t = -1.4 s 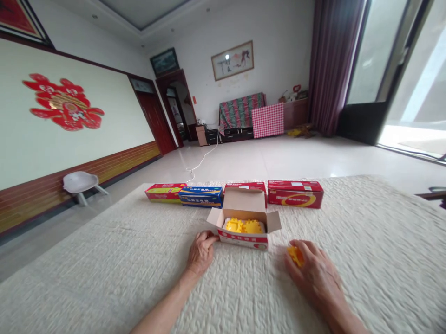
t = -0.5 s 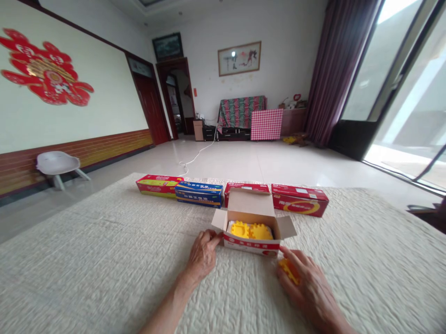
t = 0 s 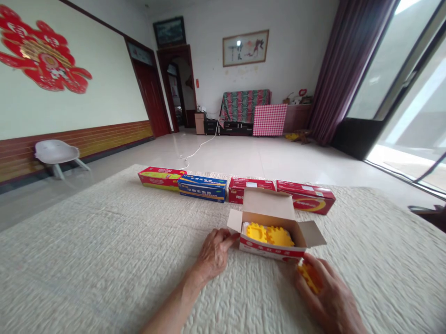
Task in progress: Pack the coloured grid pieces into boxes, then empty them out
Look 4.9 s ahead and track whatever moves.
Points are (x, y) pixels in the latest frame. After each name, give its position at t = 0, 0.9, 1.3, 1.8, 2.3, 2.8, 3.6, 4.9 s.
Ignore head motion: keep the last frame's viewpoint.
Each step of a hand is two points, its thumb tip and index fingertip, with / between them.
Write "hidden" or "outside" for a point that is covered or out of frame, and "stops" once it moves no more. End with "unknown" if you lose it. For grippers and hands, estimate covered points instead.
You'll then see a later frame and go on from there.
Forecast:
yellow grid piece: (309, 275) (311, 280) (320, 274) (258, 231) (256, 232) (256, 232) (256, 232) hidden
yellow grid piece: hidden hidden hidden hidden (312, 282) (314, 281) (280, 235) (280, 235)
yellow grid piece: hidden hidden hidden hidden hidden hidden (312, 280) (258, 231)
left hand: (223, 247)/(239, 236) (219, 262)/(230, 257) (220, 261)/(230, 260) (215, 257)/(225, 255) (204, 252)/(211, 248) stops
right hand: (299, 271)/(300, 255) (311, 286)/(312, 269) (320, 285)/(320, 261) (268, 233)/(259, 218) (317, 298)/(322, 281) (330, 300)/(326, 284) (323, 254)/(315, 243) (277, 236)/(262, 220)

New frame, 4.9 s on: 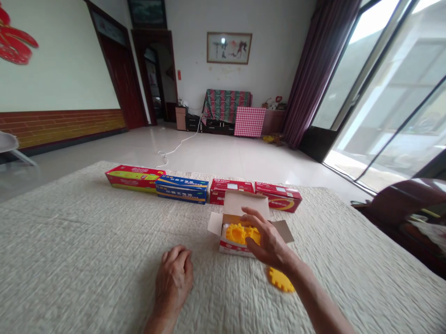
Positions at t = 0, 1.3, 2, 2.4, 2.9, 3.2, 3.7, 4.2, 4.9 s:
yellow grid piece: (282, 278) (281, 262) (257, 237) (257, 237) hidden hidden hidden hidden hidden
yellow grid piece: hidden hidden (283, 276) (283, 285) (241, 230) stops
left hand: (186, 257)/(192, 253) (186, 257)/(191, 253) (186, 257)/(191, 253) (186, 257)/(191, 253) (186, 257)/(192, 253) (186, 257)/(192, 254) (186, 257)/(192, 253) (186, 257)/(192, 253) (210, 231)/(209, 219)
right hand: (254, 237)/(241, 223) (286, 271)/(287, 261) (290, 282)/(285, 271) (288, 293)/(282, 277) (247, 238)/(243, 225) (265, 235)/(258, 238) (263, 240)/(257, 236) (266, 230)/(262, 231) (284, 243)/(285, 223)

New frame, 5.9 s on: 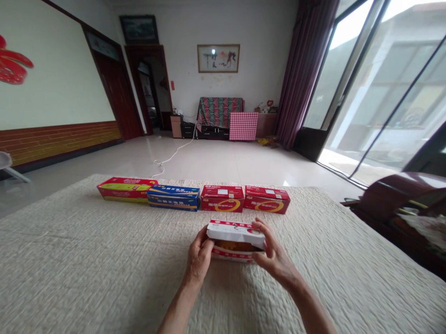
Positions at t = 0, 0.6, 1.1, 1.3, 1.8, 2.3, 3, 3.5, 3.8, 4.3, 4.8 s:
left hand: (213, 236)/(214, 226) (209, 238)/(212, 226) (211, 235)/(214, 227) (210, 236)/(213, 228) (215, 237)/(218, 232) (214, 238)/(219, 230) (213, 239)/(216, 230) (213, 237)/(215, 237) (214, 238)/(210, 241) (211, 237)/(210, 236) (212, 237)/(217, 232)
right hand: (253, 251)/(252, 225) (255, 246)/(254, 231) (257, 244)/(254, 232) (258, 244)/(254, 234) (257, 242)/(255, 233) (257, 242)/(256, 233) (256, 243)/(256, 234) (254, 244)/(255, 236) (251, 245)/(252, 239) stops

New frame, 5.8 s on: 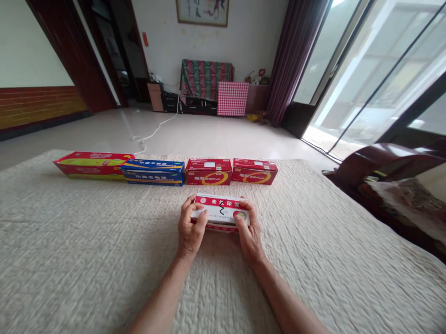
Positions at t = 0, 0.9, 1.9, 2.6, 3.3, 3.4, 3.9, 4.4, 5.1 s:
white and red cardboard box: (220, 213) (191, 277) (188, 264) (186, 270) (197, 279) (196, 280) (195, 283) (191, 282) (187, 285)
left hand: (205, 211)/(203, 210) (163, 270)/(162, 242) (155, 269)/(154, 244) (152, 272)/(156, 246) (163, 279)/(163, 250) (163, 278)/(163, 249) (157, 279)/(158, 252) (159, 298)/(159, 252) (159, 302)/(163, 255)
right hand: (238, 215)/(239, 204) (215, 280)/(226, 241) (213, 273)/(230, 240) (211, 281)/(227, 242) (222, 298)/(234, 248) (222, 299)/(235, 250) (220, 306)/(233, 252) (215, 297)/(230, 251) (213, 312)/(219, 264)

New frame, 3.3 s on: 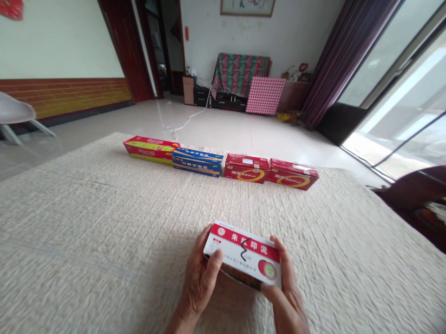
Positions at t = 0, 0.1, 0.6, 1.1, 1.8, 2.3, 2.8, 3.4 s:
white and red cardboard box: (243, 256) (242, 257) (240, 259) (240, 256) (237, 258) (243, 269) stops
pile of yellow grid pieces: hidden hidden hidden hidden (233, 278) (240, 275) (238, 273) (239, 271)
left hand: (218, 248)/(213, 227) (218, 248)/(212, 226) (213, 248)/(207, 228) (219, 260)/(211, 227) (215, 265)/(216, 230) (214, 265)/(216, 230) (203, 240)/(207, 232) (202, 242)/(205, 240)
right hand: (267, 277)/(275, 240) (266, 278)/(275, 242) (263, 282)/(272, 243) (263, 273)/(272, 241) (259, 285)/(265, 249) (283, 265)/(277, 251) (277, 265)/(280, 253) (266, 284)/(278, 249)

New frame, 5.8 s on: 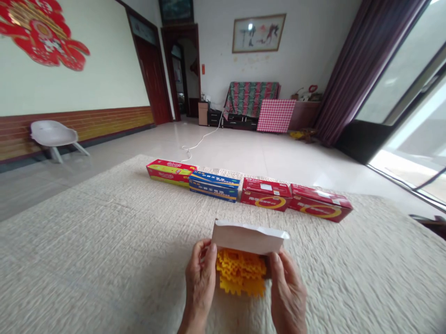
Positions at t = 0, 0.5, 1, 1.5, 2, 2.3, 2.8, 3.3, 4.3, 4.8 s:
white and red cardboard box: (245, 252) (239, 230) (239, 229) (237, 235) (236, 236) (246, 235) (256, 212) outside outside outside
pile of yellow grid pieces: (241, 272) (235, 250) (247, 271) stops
left hand: (213, 243)/(213, 243) (213, 226)/(214, 224) (214, 230)/(212, 219) (219, 240)/(215, 214) (217, 233)/(213, 214) (223, 227)/(221, 213) (234, 207)/(235, 203) (223, 288)/(233, 283) (233, 294)/(239, 289) (220, 281)/(224, 276)
right hand: (272, 255)/(270, 248) (264, 245)/(263, 231) (266, 246)/(261, 242) (252, 255)/(257, 234) (250, 254)/(258, 238) (272, 239)/(271, 229) (272, 218)/(275, 211) (313, 333)/outside outside/(316, 332) outside/(311, 332)

